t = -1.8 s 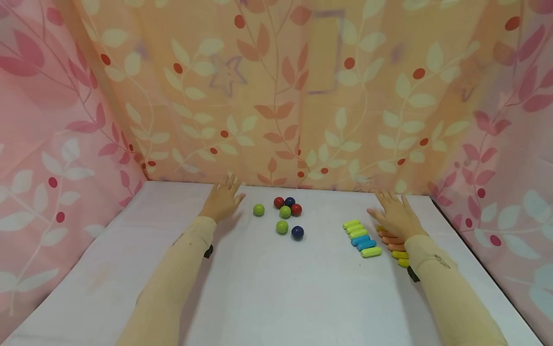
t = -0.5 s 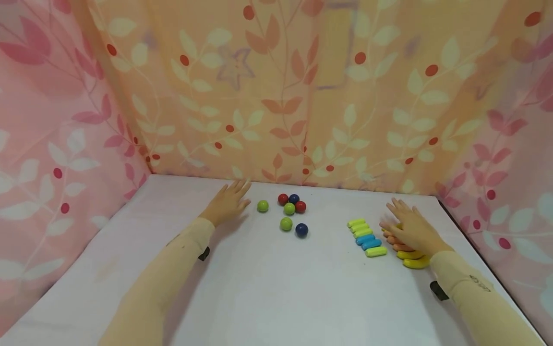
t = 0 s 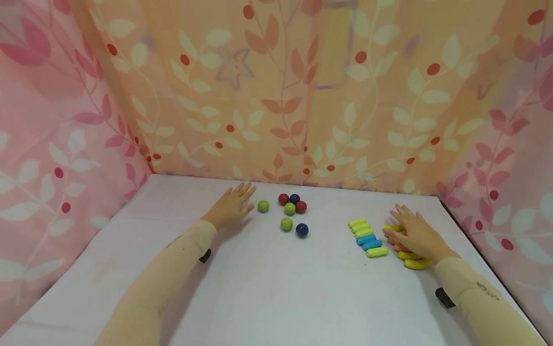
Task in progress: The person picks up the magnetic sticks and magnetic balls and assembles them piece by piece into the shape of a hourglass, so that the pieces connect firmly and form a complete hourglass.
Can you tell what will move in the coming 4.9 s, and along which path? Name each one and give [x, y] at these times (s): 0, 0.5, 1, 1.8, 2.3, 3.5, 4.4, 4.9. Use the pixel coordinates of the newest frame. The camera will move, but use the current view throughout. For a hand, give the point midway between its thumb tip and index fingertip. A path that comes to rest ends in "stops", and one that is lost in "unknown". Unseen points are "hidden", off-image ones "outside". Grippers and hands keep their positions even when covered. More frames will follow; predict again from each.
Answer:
green magnetic ball: [264, 206] [264, 206] [264, 206] [263, 208] [259, 214] [272, 241] [281, 243] [286, 244]
yellow curved magnetic stick: [393, 229] [393, 229] [393, 229] [389, 223] [366, 223] [304, 251] stops
left hand: [253, 197] [257, 200] [259, 201] [263, 206] [258, 212] [272, 237] [281, 239] [285, 239]
right hand: [390, 223] [392, 226] [390, 228] [389, 223] [364, 224] [301, 253] stops

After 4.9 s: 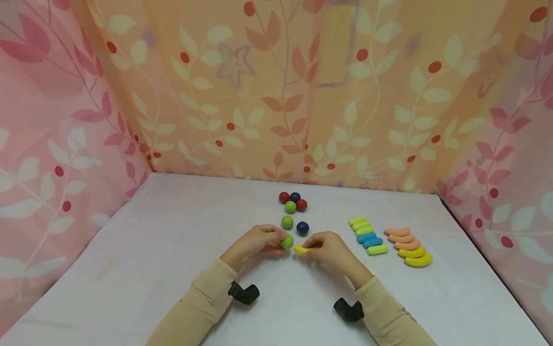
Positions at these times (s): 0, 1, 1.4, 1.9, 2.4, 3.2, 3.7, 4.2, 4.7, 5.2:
green magnetic ball: [287, 242] [290, 244] [289, 243] [287, 243] [286, 244] [286, 229] [289, 232] stops
yellow curved magnetic stick: [305, 251] [304, 261] [301, 258] [302, 256] [302, 255] [297, 247] [288, 254] [285, 255] stops
right hand: [302, 254] [302, 260] [306, 263] [307, 257] [306, 256] [303, 250] [351, 227] [388, 219] [398, 222] [398, 229]

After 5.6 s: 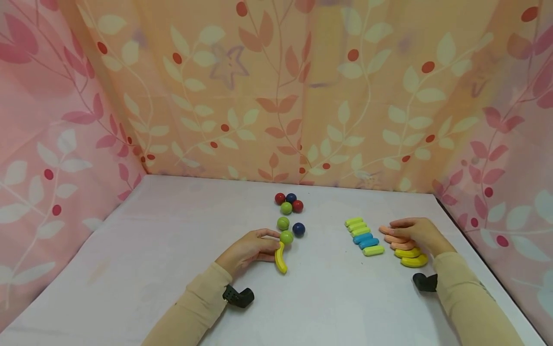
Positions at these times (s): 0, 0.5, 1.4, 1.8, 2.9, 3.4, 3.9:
green magnetic ball: [287, 237] [287, 237] [286, 238] [288, 240] [290, 245] [288, 247] [285, 250]
peach curved magnetic stick: [391, 231] [391, 229] [346, 232] [326, 239] [308, 245] [306, 245] [303, 245]
right hand: [392, 229] [390, 227] [343, 230] [324, 236] [305, 242] [304, 243] [308, 247]

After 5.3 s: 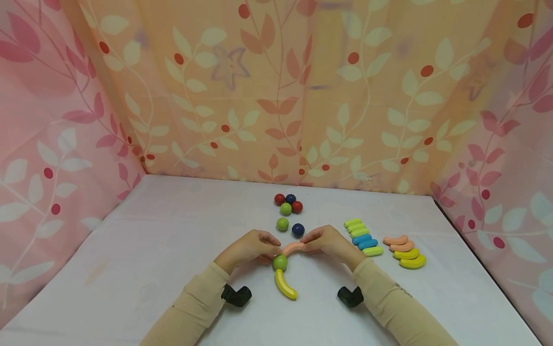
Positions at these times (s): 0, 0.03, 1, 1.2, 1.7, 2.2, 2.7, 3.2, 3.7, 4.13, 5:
peach curved magnetic stick: [294, 247] [294, 247] [284, 249] [282, 248] [281, 245] [281, 242] [282, 243] [278, 248] stops
dark blue magnetic ball: [298, 230] [298, 230] [298, 230] [298, 230] [298, 229] [301, 234] [299, 237] [294, 240] stops
right hand: [301, 247] [301, 247] [307, 226] [303, 225] [296, 227] [300, 233] [298, 236] [293, 238] [313, 227] [343, 222] [383, 225]

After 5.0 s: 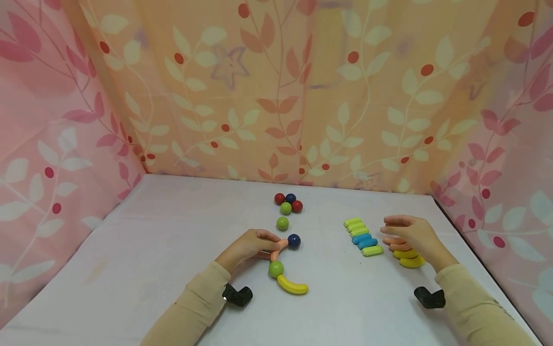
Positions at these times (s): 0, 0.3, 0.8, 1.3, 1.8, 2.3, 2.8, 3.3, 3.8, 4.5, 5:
peach curved magnetic stick: [278, 249] [278, 249] [278, 248] [278, 249] [278, 249] [278, 248] [277, 248] [277, 248] [277, 247] [273, 254] [271, 259]
dark blue magnetic ball: [294, 240] [293, 240] [294, 241] [294, 240] [294, 241] [293, 241] [294, 237] [294, 237] [293, 237] [285, 240] [282, 244]
peach curved magnetic stick: [396, 240] [396, 240] [396, 240] [394, 238] [390, 236] [356, 230] [328, 238] [316, 240] [313, 240] [303, 236] [299, 239]
right hand: [383, 224] [391, 226] [394, 230] [394, 235] [385, 233] [350, 226] [323, 233] [311, 235] [308, 237] stops

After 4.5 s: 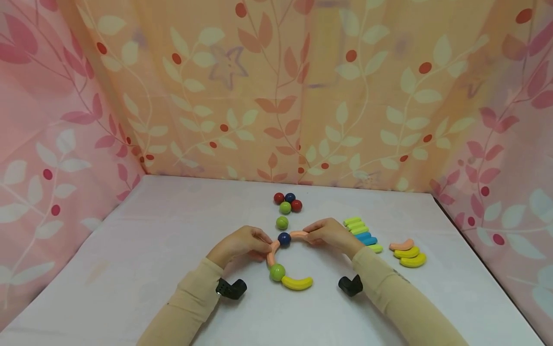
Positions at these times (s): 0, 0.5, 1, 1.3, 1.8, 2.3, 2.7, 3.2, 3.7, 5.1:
green magnetic ball: [277, 273] [277, 278] [279, 282] [282, 285] [280, 292] [279, 292] [278, 291] [278, 288] [280, 284] [291, 287]
yellow curved magnetic stick: [297, 284] [298, 288] [302, 289] [304, 288] [301, 291] [302, 290] [300, 288] [300, 285] [301, 281] [310, 281]
peach curved magnetic stick: [272, 254] [270, 259] [269, 265] [268, 268] [263, 277] [261, 279] [260, 278] [259, 276] [261, 273] [270, 278]
dark blue magnetic ball: [284, 239] [281, 243] [278, 246] [275, 248] [266, 255] [263, 257] [261, 256] [260, 254] [262, 251] [267, 257]
peach curved magnetic stick: [302, 235] [298, 238] [295, 239] [291, 239] [281, 240] [277, 242] [274, 241] [273, 240] [275, 236] [278, 239]
green magnetic ball: [282, 223] [282, 223] [282, 223] [282, 223] [282, 223] [282, 223] [282, 223] [283, 223] [295, 234] [294, 238]
right hand: [304, 236] [304, 239] [299, 240] [295, 240] [288, 240] [292, 220] [283, 219] [280, 222] [293, 234] [318, 277]

